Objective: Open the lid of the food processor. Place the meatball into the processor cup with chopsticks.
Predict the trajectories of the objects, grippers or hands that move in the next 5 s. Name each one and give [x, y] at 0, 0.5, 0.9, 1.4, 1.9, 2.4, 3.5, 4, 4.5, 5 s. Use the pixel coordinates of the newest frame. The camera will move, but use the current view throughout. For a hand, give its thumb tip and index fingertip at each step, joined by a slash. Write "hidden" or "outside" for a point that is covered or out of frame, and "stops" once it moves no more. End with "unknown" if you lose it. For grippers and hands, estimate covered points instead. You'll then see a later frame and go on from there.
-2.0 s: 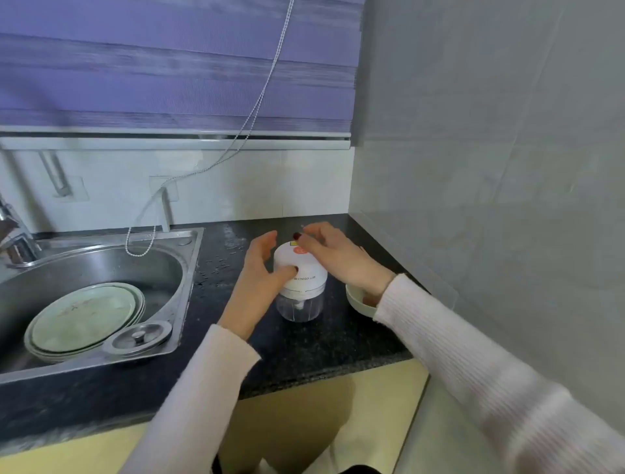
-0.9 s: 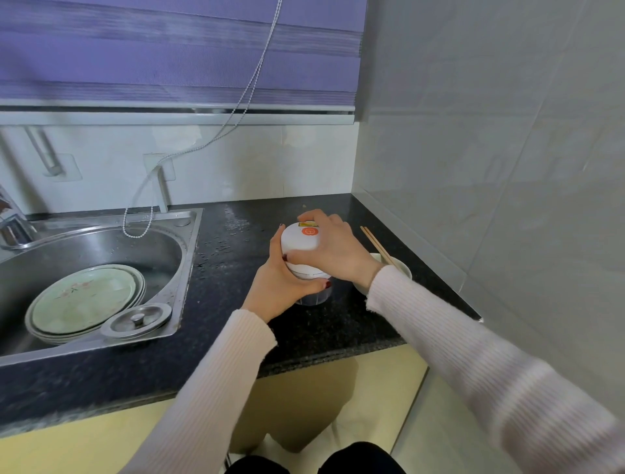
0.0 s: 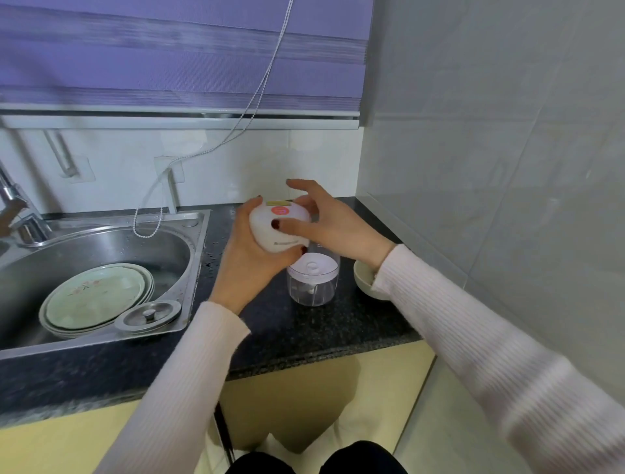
white food processor motor top: [279, 226] [251, 275] [256, 274] stops
flat white inner lid disc: [313, 266] [310, 268] [308, 268] [292, 231] [244, 258] [250, 257] [296, 254] stops
pair of wooden chopsticks: [386, 253] [386, 253] [386, 253] [386, 253] [386, 253] [386, 253] [407, 277] [408, 279] [410, 274] [451, 239]
left hand: [305, 249]/[263, 195] [276, 288]/[234, 250] [280, 286]/[236, 236] [281, 277]/[241, 226] [264, 268]/[241, 237] [270, 267]/[241, 233] [381, 281]/[381, 259] [429, 302]/[425, 325] [428, 293]/[438, 314] [413, 275]/[423, 296]
right hand: [275, 223]/[285, 183] [307, 264]/[306, 257] [308, 263]/[302, 255] [288, 226]/[285, 220] [248, 253]/[242, 248] [261, 244]/[252, 243] [396, 259]/[385, 255] [425, 285]/[412, 279] [414, 284]/[396, 256] [423, 213]/[418, 233]

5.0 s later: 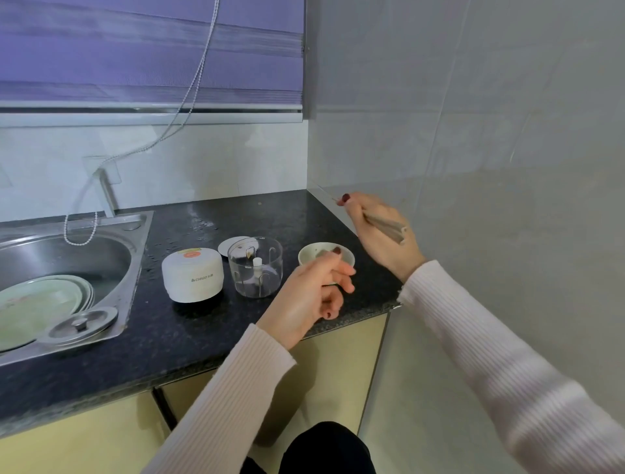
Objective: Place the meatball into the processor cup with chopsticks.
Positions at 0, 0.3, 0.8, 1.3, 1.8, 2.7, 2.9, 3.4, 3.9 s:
pair of wooden chopsticks: [378, 221] [397, 191] [384, 213] [386, 218] [341, 207] [371, 196] [392, 199] [381, 222] [390, 215]
brown meatball: [325, 256] [325, 256] [323, 257] [315, 251] [250, 236] hidden hidden [248, 271] [248, 271]
left hand: [342, 256]/[355, 275] [313, 277]/[319, 268] [321, 279]/[323, 266] [310, 274]/[314, 261] [233, 244]/[240, 234] [260, 244]/[268, 236] [293, 256]/[301, 250] [312, 271]/[315, 264] [304, 263]/[310, 254]
right hand: [350, 198]/[350, 217] [369, 175]/[352, 213] [360, 199]/[348, 237] [367, 209]/[346, 236] [322, 195]/[298, 221] [348, 178]/[323, 216] [368, 181]/[344, 225] [354, 209]/[342, 246] [365, 201]/[347, 237]

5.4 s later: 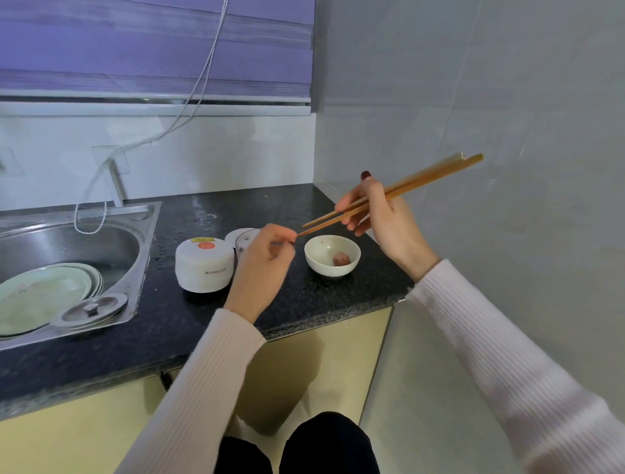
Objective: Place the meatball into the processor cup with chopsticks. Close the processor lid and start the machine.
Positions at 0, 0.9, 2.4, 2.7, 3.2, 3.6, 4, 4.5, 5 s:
pair of wooden chopsticks: [391, 193] [411, 213] [366, 201] [357, 236] [340, 263] [337, 264] stops
brown meatball: [341, 259] [343, 258] [277, 266] stops
left hand: [291, 240]/[299, 237] [320, 263]/[324, 255] [248, 230]/[258, 224] [249, 230]/[259, 223] [250, 230]/[260, 224] [248, 228]/[260, 223] [229, 215]/[242, 208] [234, 209]/[232, 208] [230, 230]/[231, 227]
right hand: [366, 176]/[338, 213] [389, 204]/[369, 233] [343, 193]/[327, 207] [339, 224]/[333, 232] [320, 271]/[326, 240] [347, 277]/[326, 237] [335, 227]/[317, 210] [241, 219]/[256, 216] [233, 247]/[237, 235]

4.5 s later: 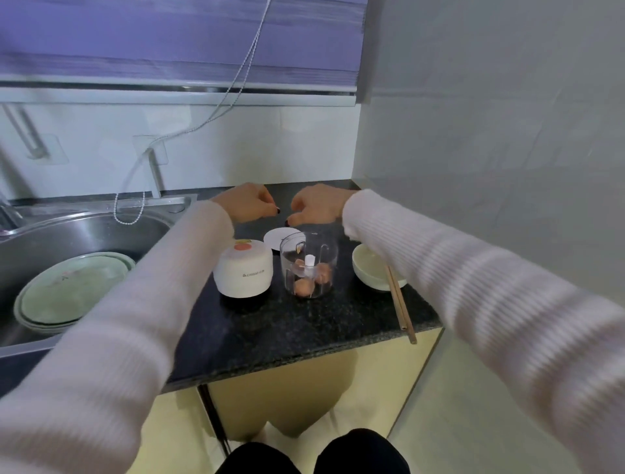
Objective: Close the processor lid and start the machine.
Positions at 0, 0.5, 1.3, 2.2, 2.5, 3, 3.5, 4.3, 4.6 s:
white food processor motor top: [243, 268] [243, 268] [243, 268] [243, 268] [243, 268] [243, 268] [248, 268] [257, 224] [309, 216]
flat white inner lid disc: [284, 238] [273, 238] [300, 211] [307, 247] [306, 251] [307, 253] [307, 251] [309, 257] [309, 257]
left hand: [278, 210]/[275, 208] [270, 230]/[270, 226] [284, 202]/[287, 201] [279, 236]/[294, 237] [279, 236]/[292, 232] [278, 259]/[264, 221] [274, 277]/[256, 229] [284, 234]/[264, 171] [334, 228]/[316, 163]
right hand: [285, 221]/[299, 217] [273, 249]/[276, 234] [288, 226]/[287, 189] [300, 264]/[294, 223] [299, 262]/[293, 228] [305, 251]/[301, 244] [303, 249]/[301, 245] [310, 208]/[301, 201] [328, 180]/[315, 174]

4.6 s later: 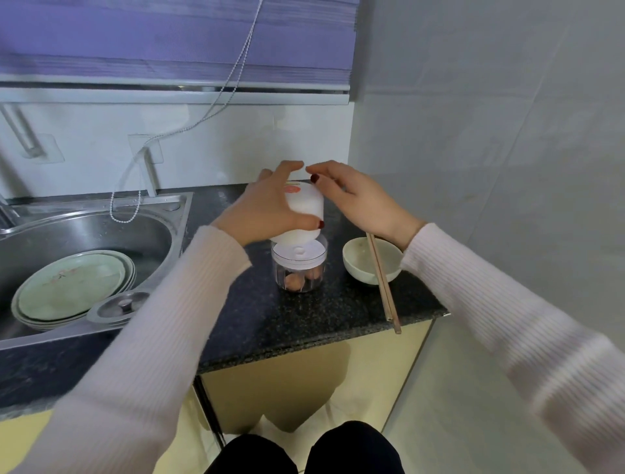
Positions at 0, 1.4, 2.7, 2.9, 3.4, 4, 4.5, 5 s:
white food processor motor top: [297, 211] [296, 234] [297, 237] stops
left hand: [323, 223]/[305, 160] [311, 282]/[282, 219] [314, 283]/[300, 240] [315, 282]/[297, 241] [310, 248]/[272, 209] [297, 211]/[292, 208] stops
right hand: [316, 176]/[304, 170] [273, 238]/[273, 198] [272, 242]/[274, 199] [269, 240]/[277, 198] [289, 194]/[303, 178] [307, 211]/[304, 207] stops

